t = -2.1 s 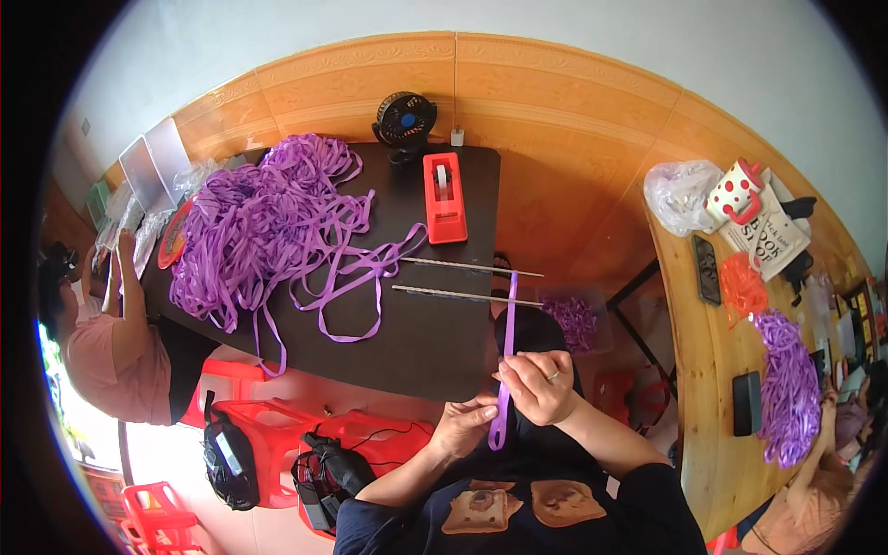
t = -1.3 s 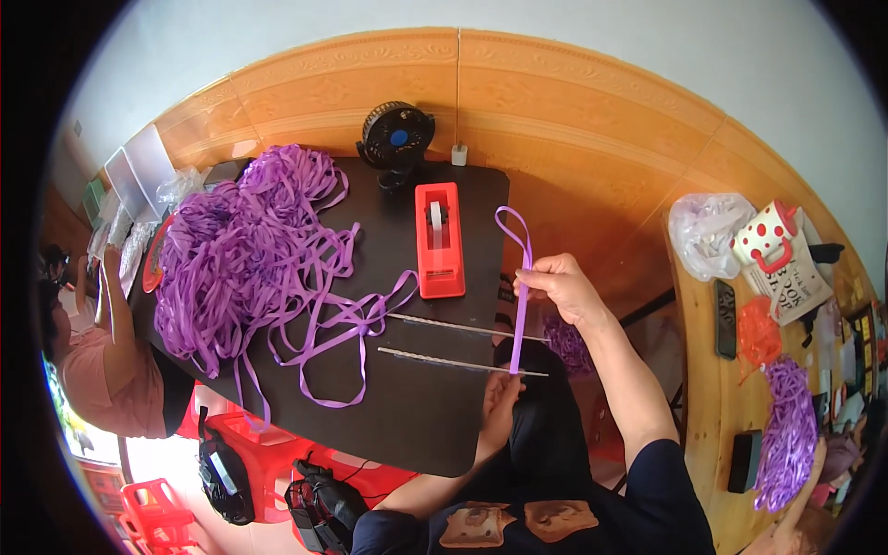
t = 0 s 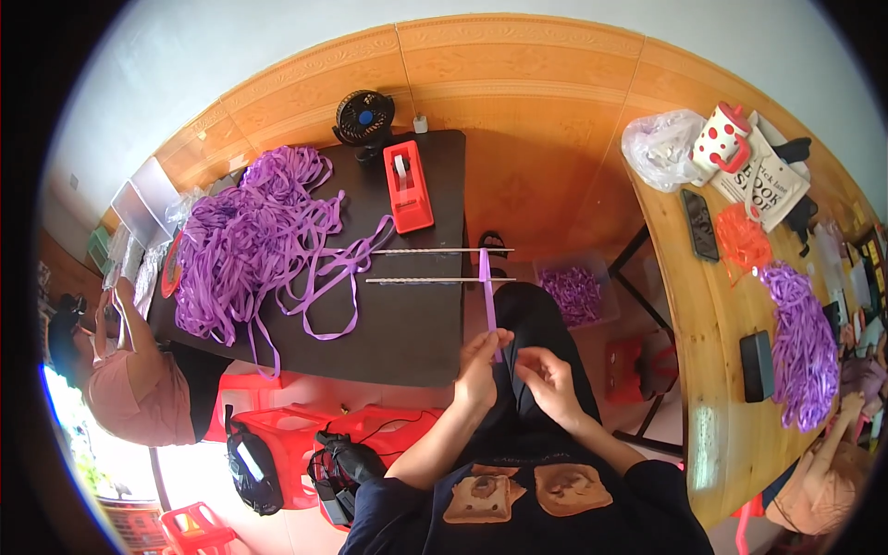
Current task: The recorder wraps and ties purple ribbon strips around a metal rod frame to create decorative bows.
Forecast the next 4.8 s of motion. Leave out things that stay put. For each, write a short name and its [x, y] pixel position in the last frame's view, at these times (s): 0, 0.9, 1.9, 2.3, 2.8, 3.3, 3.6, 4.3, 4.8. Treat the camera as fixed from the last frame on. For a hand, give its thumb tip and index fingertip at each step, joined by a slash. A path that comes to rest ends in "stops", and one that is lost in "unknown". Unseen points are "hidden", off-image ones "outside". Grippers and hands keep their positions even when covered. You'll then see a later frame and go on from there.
purple ribbon strip: [490, 298] [489, 300] [489, 293] [488, 291] [483, 261] [491, 277] [488, 283] [483, 273] [484, 269]
left hand: [492, 336]/[503, 333] [494, 356]/[494, 353] [492, 363]/[485, 362] [499, 377]/[493, 373] [510, 343]/[510, 332] [493, 289]/[483, 271] [489, 275]/[494, 264] [496, 291]/[495, 283] [469, 278]/[492, 288]
right hand: [518, 369]/[520, 358] [499, 388]/[495, 373] [496, 351]/[492, 341] [491, 347]/[485, 335] [488, 238]/[490, 240] [490, 255]/[487, 256] [496, 279]/[487, 275] [488, 301]/[480, 301] [484, 289]/[478, 301]

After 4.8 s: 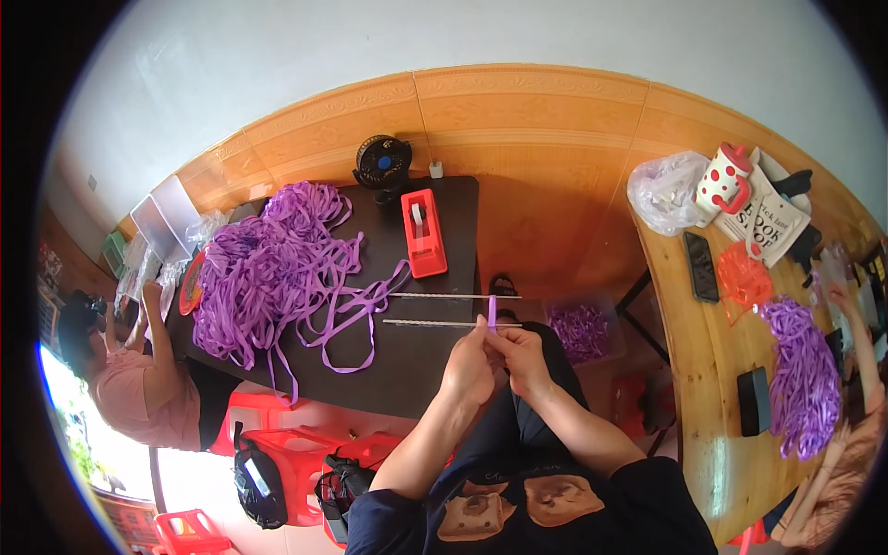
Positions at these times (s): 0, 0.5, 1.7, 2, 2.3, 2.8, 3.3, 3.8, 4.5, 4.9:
piece of clear tape: hidden hidden [430, 249] [440, 258] [455, 265] [494, 307] [497, 314] stops
left hand: [479, 320]/[500, 330] [462, 314]/[504, 324] [479, 322]/[511, 317] [475, 321]/[509, 317] [472, 315]/[515, 320] [468, 319]/[510, 327] [468, 321]/[507, 327] unknown
right hand: [492, 331]/[486, 342] [534, 324]/[530, 323] [437, 262]/[437, 266] [442, 263]/[445, 271] [457, 270]/[462, 273] [505, 315]/[509, 317] stops

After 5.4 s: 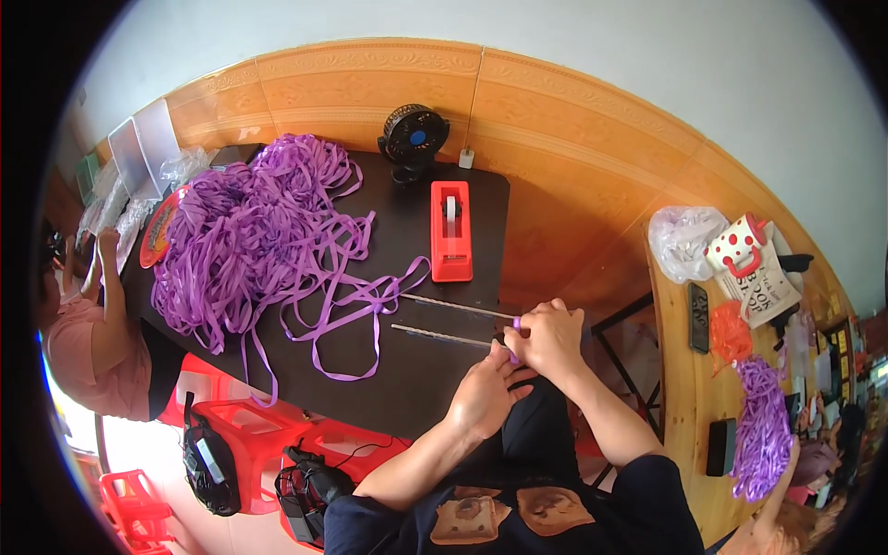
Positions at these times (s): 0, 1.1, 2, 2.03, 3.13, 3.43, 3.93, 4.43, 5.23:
left hand: [493, 343]/[526, 351] [487, 347]/[520, 351] [493, 352]/[521, 353] [492, 353]/[518, 354] [509, 372]/[524, 352] [508, 371]/[522, 352] [510, 372]/[524, 351] [503, 370]/[520, 352] [500, 369]/[519, 352]
right hand: [513, 334]/[525, 333] [551, 330]/[540, 343] [535, 341]/[525, 343] [533, 343]/[525, 344] [504, 337]/[495, 325] [533, 339]/[528, 307] [515, 332]/[527, 298] [529, 318]/[505, 301] [525, 337]/[511, 301]

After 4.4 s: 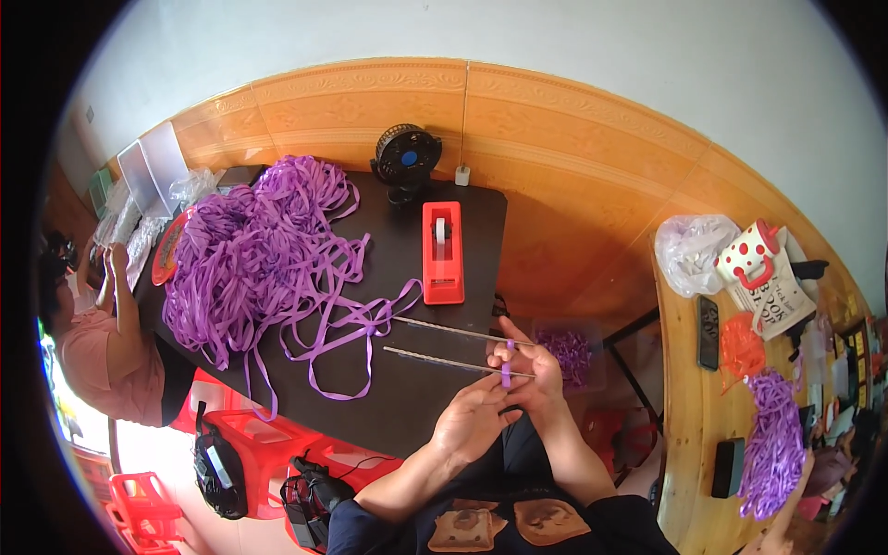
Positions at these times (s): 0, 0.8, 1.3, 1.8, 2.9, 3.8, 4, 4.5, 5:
purple ribbon strip: [506, 365] [506, 362] [526, 372] hidden hidden hidden hidden hidden hidden
purple ribbon strip: [347, 339] [347, 339] [347, 339] [353, 324] [485, 426] [519, 432] [533, 433] [624, 461] [561, 417]
left hand: [494, 393]/[514, 374] [491, 393]/[513, 374] [531, 452]/[549, 429] [373, 336]/[360, 339] [461, 445]/[463, 435] [529, 437]/[545, 420] [531, 444]/[543, 426] [606, 493]/[616, 485] [549, 450]/[555, 443]
right hand: [526, 339]/[502, 321] [521, 358]/[509, 321] [536, 346]/[524, 320] [602, 351]/[604, 341] [549, 424]/[556, 391] [535, 433]/[540, 420] [571, 424]/[573, 422] [643, 439]/[659, 435] [566, 414]/[574, 394]

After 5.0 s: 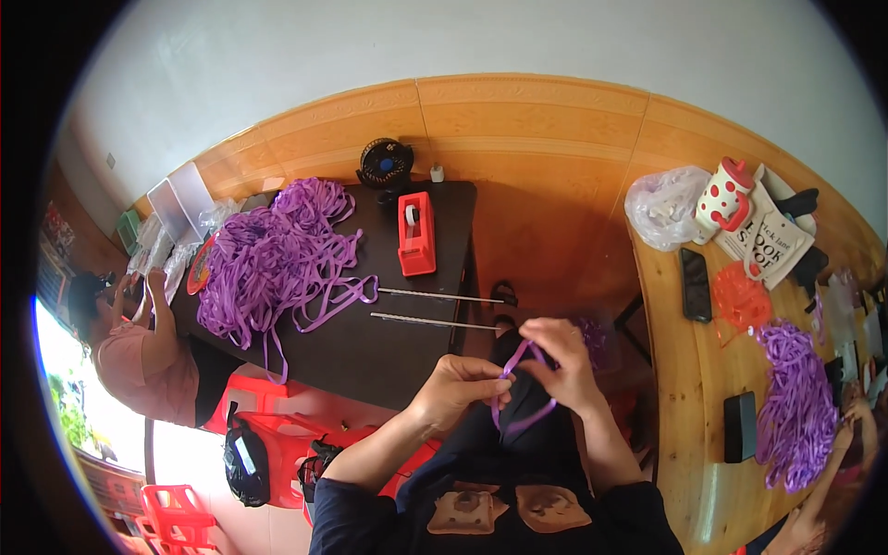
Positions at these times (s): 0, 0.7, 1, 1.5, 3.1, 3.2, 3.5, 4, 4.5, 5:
purple ribbon strip: [522, 361] [511, 338] [507, 322] [487, 310] [473, 355] [475, 355] [494, 369] [572, 393] [524, 421] [495, 463]
left hand: [505, 388]/[513, 383] [513, 360]/[516, 358] [506, 348]/[509, 344] [493, 337]/[495, 334] [452, 430]/[458, 430] [452, 430]/[458, 428] [492, 386]/[503, 377] [536, 367]/[540, 370] [517, 423]/[520, 419] [440, 425]/[446, 434]
right hand: [530, 360]/[527, 334] [520, 311]/[517, 301] [518, 309]/[516, 297] [483, 290]/[482, 281] [470, 429]/[472, 429] [469, 429]/[473, 428] [511, 451]/[514, 449] [578, 444]/[586, 429] [530, 428]/[536, 427] [580, 454]/[578, 454]

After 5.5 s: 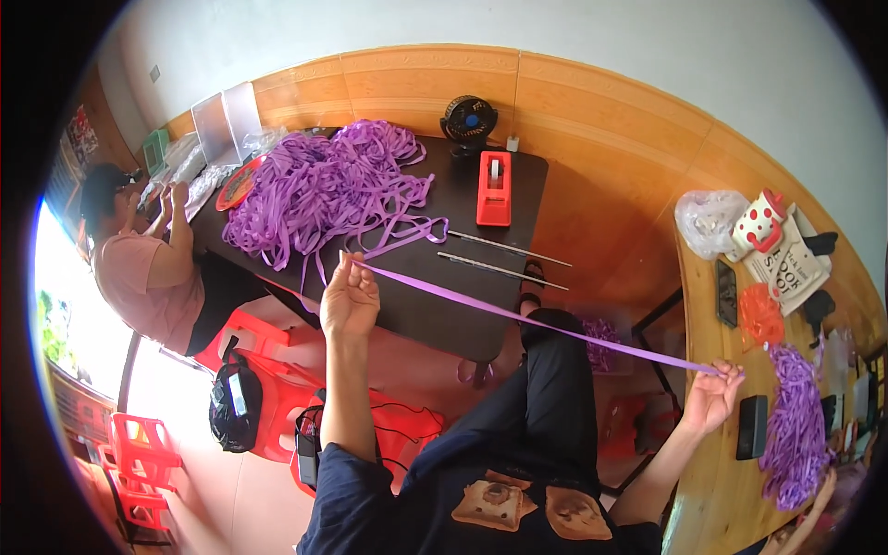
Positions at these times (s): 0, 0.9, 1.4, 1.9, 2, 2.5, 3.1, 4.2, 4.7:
purple ribbon strip: [524, 319] [542, 341] [538, 337] [539, 339] [539, 339] [532, 340] [532, 339] [523, 342] [523, 345]
left hand: [339, 257]/[350, 256] [353, 275]/[357, 279] [355, 279]/[360, 270] [352, 278]/[355, 276] [350, 279]/[352, 278] [348, 282]/[348, 279] [352, 283]/[355, 286] [351, 288]/[353, 287] [351, 291]/[354, 289]
right hand: [744, 380]/[740, 371] [735, 387]/[730, 385] [735, 387]/[731, 384] [735, 387]/[732, 381] [736, 387]/[732, 382] [736, 388]/[735, 377] [735, 388]/[732, 381] [730, 384]/[725, 378] [729, 385]/[725, 376]

